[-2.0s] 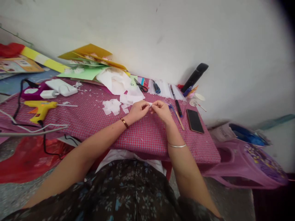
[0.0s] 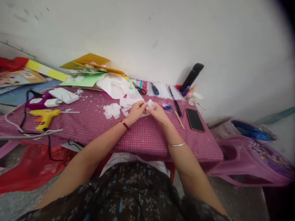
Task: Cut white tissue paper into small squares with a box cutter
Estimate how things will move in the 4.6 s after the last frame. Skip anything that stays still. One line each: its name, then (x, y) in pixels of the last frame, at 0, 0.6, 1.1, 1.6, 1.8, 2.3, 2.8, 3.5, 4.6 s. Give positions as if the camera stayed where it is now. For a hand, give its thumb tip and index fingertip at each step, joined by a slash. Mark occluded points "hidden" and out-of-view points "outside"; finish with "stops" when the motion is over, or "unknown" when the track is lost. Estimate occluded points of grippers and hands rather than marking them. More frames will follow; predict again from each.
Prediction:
stapled stack of white tissue paper: (151, 106) (148, 104) (152, 109) (151, 109) (151, 109) (150, 110) (151, 112) stops
left hand: (147, 104)/(147, 107) (134, 92)/(136, 97) (155, 113)/(150, 109) (147, 106)/(148, 106) (147, 105)/(148, 106) (146, 104)/(149, 103) (148, 105)/(148, 107) (148, 106)/(150, 108) (145, 104)/(145, 106)
right hand: (146, 107)/(148, 106) (156, 104)/(158, 105) (152, 104)/(155, 106) (152, 105)/(152, 104) (151, 106)/(152, 105) (150, 105)/(149, 106) stops

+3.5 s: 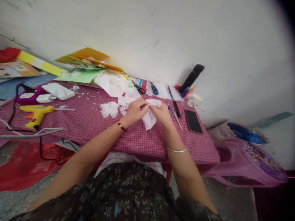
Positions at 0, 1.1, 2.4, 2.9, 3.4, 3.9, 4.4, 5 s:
stapled stack of white tissue paper: (150, 114) (149, 114) (148, 106) (148, 102) (146, 104) (138, 103) (130, 88) (148, 106)
single white tissue sheet: hidden hidden hidden (162, 96) (160, 105) (162, 106) (172, 103) (160, 102)
left hand: (147, 106)/(149, 108) (144, 104)/(144, 106) (153, 117)/(150, 116) (148, 110)/(147, 110) (142, 103)/(141, 104) (132, 97)/(132, 95) (132, 74)/(125, 78) (149, 93)/(157, 83)
right hand: (149, 106)/(147, 104) (149, 107)/(147, 105) (155, 102)/(155, 101) (166, 97)/(166, 98) (167, 97)/(168, 97) (173, 98)/(174, 98) (184, 96)/(185, 96) (156, 99)/(158, 101)

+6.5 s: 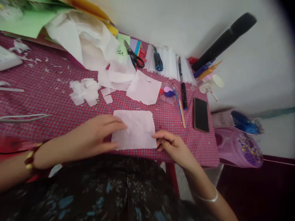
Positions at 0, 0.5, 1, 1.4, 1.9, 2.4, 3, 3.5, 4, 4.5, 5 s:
single white tissue sheet: (134, 130) (135, 127) (134, 129) (133, 132) (133, 132) (129, 125) (127, 125) (128, 124) (120, 123) (112, 100) (154, 119)
blue and black box cutter: (158, 61) (158, 61) (158, 61) (158, 61) (158, 61) (158, 60) (158, 59) (173, 58) (173, 124) (168, 122) (176, 121)
left hand: (120, 139)/(127, 129) (118, 137)/(124, 137) unknown
right hand: (161, 142)/(153, 138) (155, 138)/(146, 137) (188, 106)/(184, 102) (180, 101)/(177, 96) (144, 62)/(142, 60) (139, 61)/(139, 53) (155, 59)/(160, 53) (170, 62)/(169, 62) (172, 134)/(173, 123) (169, 132)/(168, 120) (173, 128)/(176, 116)

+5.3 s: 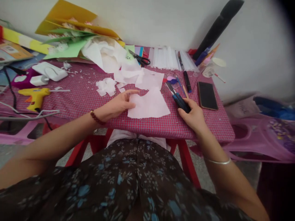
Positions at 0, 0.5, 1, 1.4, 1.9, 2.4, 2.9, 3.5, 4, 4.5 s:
single white tissue sheet: (148, 104) (139, 111) (139, 111) (139, 105) (142, 101) (137, 105) (139, 106) stops
blue and black box cutter: (180, 100) (177, 105) (180, 108) stops
left hand: (137, 108)/(141, 94) (128, 114)/(130, 105) (125, 123)/(128, 123) (127, 107)/(124, 111) (131, 102)/(132, 100) (124, 111)/(127, 99) (124, 104)/(117, 108) (123, 105)/(121, 106) (140, 108)/(141, 113) (142, 106)/(151, 102)
right hand: (179, 109)/(179, 99) (178, 111)/(176, 102) (163, 128)/(154, 118) (153, 116)/(151, 115) (155, 104)/(153, 102) (154, 109)/(150, 102) (154, 108)/(153, 99) (154, 107)/(152, 99) (153, 107)/(152, 98) (155, 109)/(149, 99)

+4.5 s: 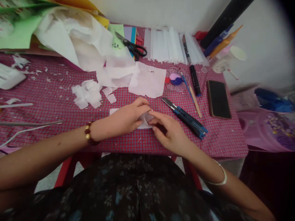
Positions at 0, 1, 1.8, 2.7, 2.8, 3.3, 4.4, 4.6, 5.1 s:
blue and black box cutter: (187, 120) (179, 125) (179, 125) (176, 129) (176, 129) (177, 135) (175, 138) (175, 139) (175, 134)
left hand: (140, 119)/(151, 114) (146, 120)/(145, 122) (148, 117)/(150, 120) (142, 118)/(149, 103) (146, 126)/(155, 112) (144, 139)/(159, 120) (145, 139)/(161, 122) (144, 138)/(161, 121) (146, 114)/(153, 106)
right hand: (157, 127)/(148, 114) (188, 131)/(180, 121) (187, 129)/(177, 119) (184, 134)/(176, 123) (183, 134)/(176, 123) (186, 142)/(178, 129) (181, 144)/(174, 129) (183, 147)/(175, 131) (183, 141)/(175, 128)

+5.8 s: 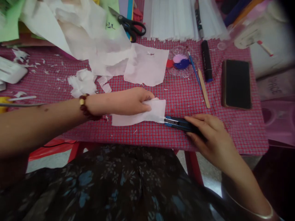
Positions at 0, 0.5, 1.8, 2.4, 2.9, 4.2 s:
single white tissue sheet: (139, 114) (154, 110) stops
blue and black box cutter: (182, 125) (198, 122) (195, 118) (193, 126) (194, 129) (182, 122)
left hand: (147, 108)/(148, 112) (168, 98)/(169, 96) (159, 130)/(180, 112) (160, 131)/(178, 113) (164, 111)/(177, 94) (160, 108)/(172, 94)
right hand: (190, 132)/(182, 116) (206, 128)/(200, 113) (201, 123)/(191, 110) (198, 132)/(191, 117) (200, 136)/(195, 121) (188, 127)/(178, 113)

